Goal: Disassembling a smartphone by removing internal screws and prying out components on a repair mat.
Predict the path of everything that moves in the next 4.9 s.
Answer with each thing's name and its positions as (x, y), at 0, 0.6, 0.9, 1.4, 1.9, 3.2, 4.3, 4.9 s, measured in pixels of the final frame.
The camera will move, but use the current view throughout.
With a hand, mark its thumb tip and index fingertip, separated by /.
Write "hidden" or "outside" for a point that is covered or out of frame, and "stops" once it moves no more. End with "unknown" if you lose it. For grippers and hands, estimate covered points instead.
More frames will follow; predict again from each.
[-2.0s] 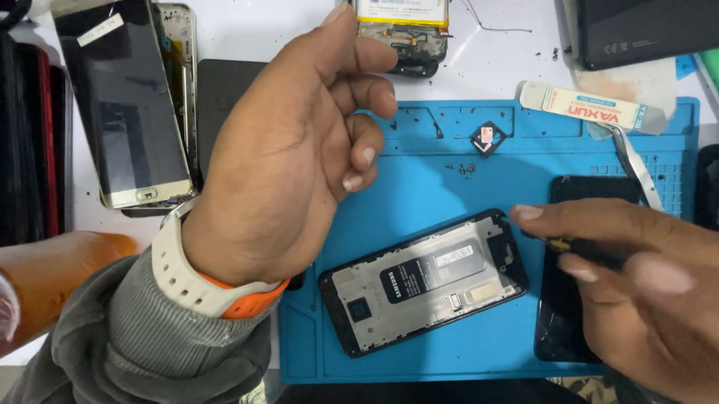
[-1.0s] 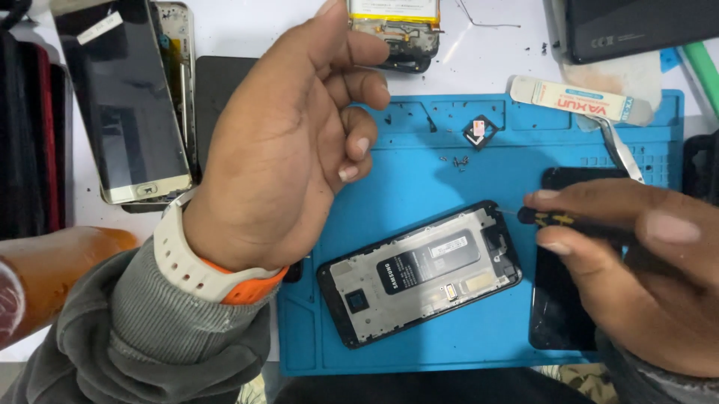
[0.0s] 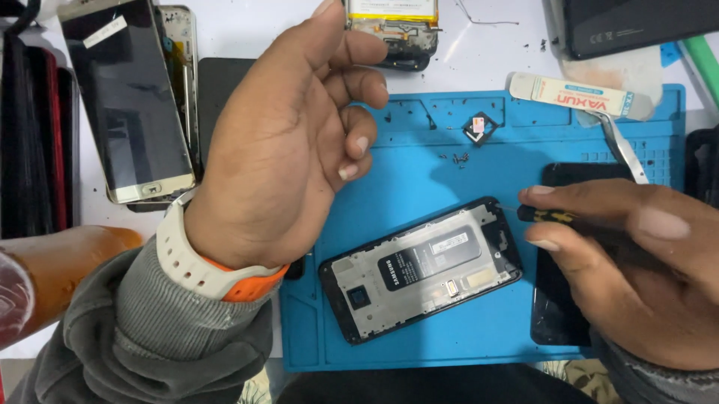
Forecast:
black precision screwdriver: (584, 223) (580, 219) (571, 236) (445, 300) (481, 317) (496, 259) (533, 220) (495, 183)
opened Samsung phone with silver midframe: (420, 270) (420, 270) (420, 270) (420, 270) (427, 284) (418, 305) (431, 283) (431, 283)
right hand: (545, 252)/(644, 194) (556, 242)/(539, 188) (525, 258)/(591, 202) (442, 336)/(413, 238) (488, 336)/(428, 266) (506, 265)/(482, 228) (524, 194)/(511, 168) (503, 166)/(475, 140)

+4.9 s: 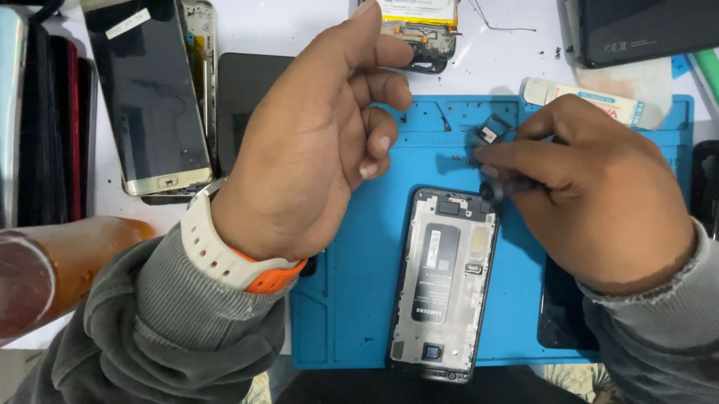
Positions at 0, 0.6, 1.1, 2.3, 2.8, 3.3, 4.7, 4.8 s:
black precision screwdriver: (506, 189) (499, 191) (517, 188) (485, 267) (502, 270) (506, 268) (598, 168) (598, 167)
right hand: (513, 173)/(487, 146) (508, 185)/(506, 167) (505, 178)/(487, 156) (491, 237)/(467, 200) (509, 233)/(475, 194) (516, 252)/(476, 201) (552, 170)/(540, 159) (549, 172)/(539, 155)

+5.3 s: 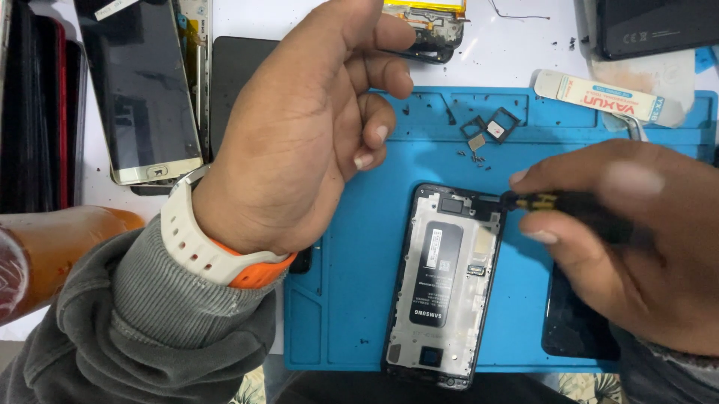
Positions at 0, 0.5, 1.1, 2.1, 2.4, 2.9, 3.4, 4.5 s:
black precision screwdriver: (579, 206) (560, 215) (571, 206) (535, 205) (535, 210) (530, 206) (570, 205) (536, 153)
right hand: (533, 223)/(525, 178) (538, 241)/(511, 166) (537, 250)/(578, 179) (530, 229)/(520, 187) (561, 261)/(529, 180) (534, 239)/(511, 181) (517, 220)/(527, 183) (514, 171)/(521, 154)

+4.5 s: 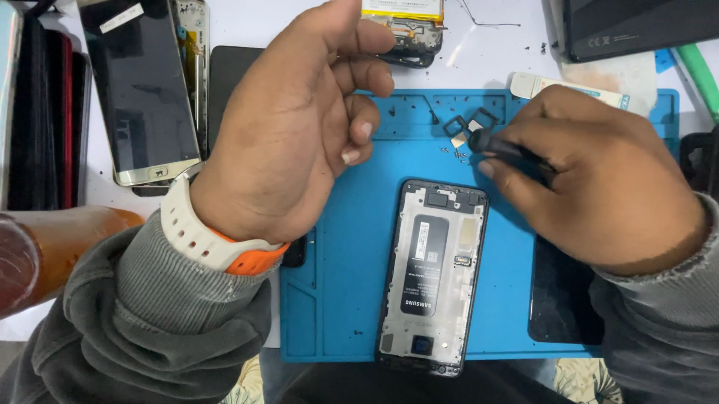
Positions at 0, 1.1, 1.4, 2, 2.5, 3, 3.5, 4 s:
black precision screwdriver: (511, 151) (438, 197) (486, 173) (459, 272) (467, 247) (562, 188) (547, 196) (545, 194)
left hand: (336, 14)/(389, 42) (338, 17)/(385, 43) (331, 30)/(384, 44) (332, 33)/(384, 41) (334, 38)/(384, 43) (326, 31)/(382, 43) stops
right hand: (493, 169)/(498, 152) (457, 193)/(455, 181) (485, 196)/(497, 170) (481, 281)/(462, 260) (465, 277)/(465, 251) (497, 216)/(479, 199) (517, 227)/(537, 108) (514, 231)/(522, 121)

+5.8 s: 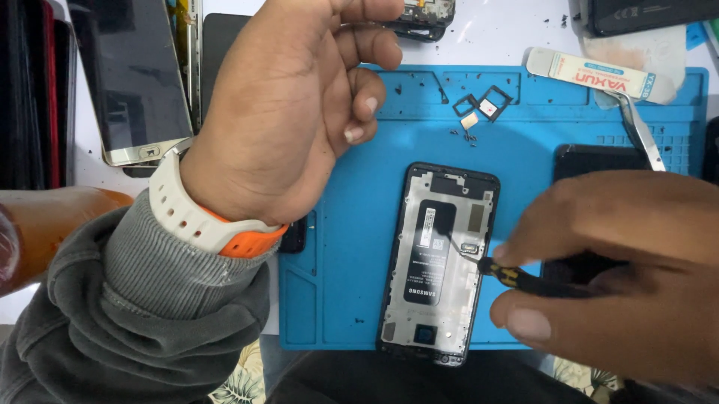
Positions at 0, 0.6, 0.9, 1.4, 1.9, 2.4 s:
black precision screwdriver: hidden (544, 276) (544, 283) (520, 267) (531, 277) (524, 272)

